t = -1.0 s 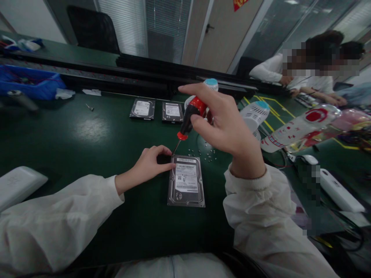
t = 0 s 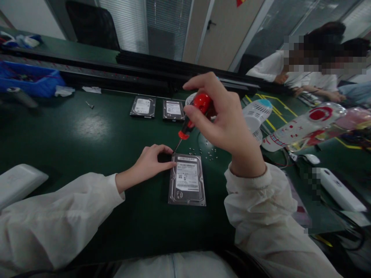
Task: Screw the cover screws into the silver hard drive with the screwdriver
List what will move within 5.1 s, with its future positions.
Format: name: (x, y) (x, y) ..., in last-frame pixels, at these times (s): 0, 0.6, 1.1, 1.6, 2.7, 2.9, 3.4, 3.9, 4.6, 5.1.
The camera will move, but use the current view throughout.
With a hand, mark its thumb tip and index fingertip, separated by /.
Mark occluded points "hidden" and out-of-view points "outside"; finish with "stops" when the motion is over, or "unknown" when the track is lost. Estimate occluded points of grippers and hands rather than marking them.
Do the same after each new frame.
right hand: (187, 107)/(182, 96) (189, 107)/(179, 94) (187, 107)/(177, 87) (184, 106)/(182, 96) (193, 101)/(185, 93) (199, 102)/(182, 90) (197, 100)/(182, 91) (185, 106)/(185, 99) (191, 106)/(183, 95) (189, 110)/(184, 99)

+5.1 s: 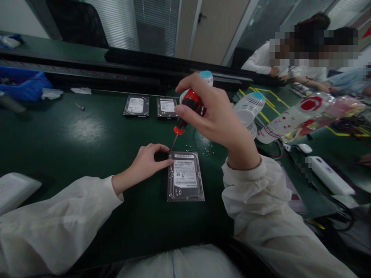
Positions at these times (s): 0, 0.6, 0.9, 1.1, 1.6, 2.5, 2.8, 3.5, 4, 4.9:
right hand: (181, 106)/(176, 95) (185, 111)/(177, 97) (189, 108)/(176, 94) (178, 110)/(176, 94) (184, 105)/(174, 92) (184, 106)/(179, 88) (188, 106)/(174, 94) (187, 104)/(185, 99) (188, 110)/(180, 94) (183, 104)/(183, 93)

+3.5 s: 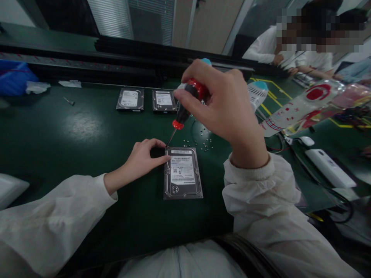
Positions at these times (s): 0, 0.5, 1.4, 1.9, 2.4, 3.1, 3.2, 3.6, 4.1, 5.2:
right hand: (180, 92)/(179, 88) (182, 100)/(173, 81) (176, 93)/(177, 80) (183, 98)/(181, 85) (181, 100)/(180, 88) (186, 103)/(179, 86) (180, 98)/(181, 86) (177, 93)/(182, 83) (181, 96)/(180, 89) (187, 100)/(183, 85)

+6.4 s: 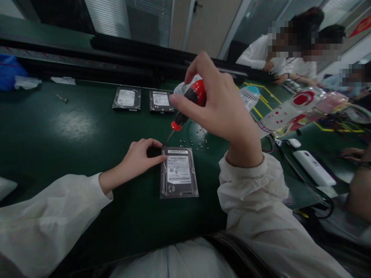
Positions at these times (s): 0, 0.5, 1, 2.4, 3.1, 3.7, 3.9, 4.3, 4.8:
right hand: (179, 100)/(186, 86) (173, 97)/(183, 88) (175, 98)/(181, 89) (176, 96)/(182, 93) (173, 95)/(181, 91) (177, 102)/(179, 90) (173, 97)/(180, 92) stops

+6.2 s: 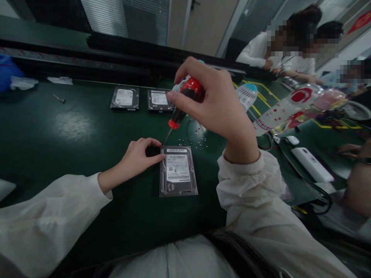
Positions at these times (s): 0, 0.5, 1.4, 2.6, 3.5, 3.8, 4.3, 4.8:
right hand: (173, 97)/(177, 91) (178, 101)/(175, 87) (173, 94)/(180, 87) (173, 93)/(174, 83) (174, 94)/(175, 87) (171, 95)/(175, 89) stops

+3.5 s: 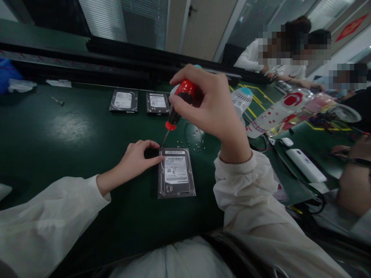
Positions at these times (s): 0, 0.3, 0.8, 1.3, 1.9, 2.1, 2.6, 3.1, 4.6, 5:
right hand: (172, 98)/(172, 92) (169, 99)/(173, 93) (175, 102)/(173, 94) (172, 94)/(175, 94) (177, 106)/(176, 89) (172, 99)/(179, 90) (176, 102)/(181, 91) (177, 107)/(178, 89) (174, 104)/(177, 97) (178, 104)/(175, 96)

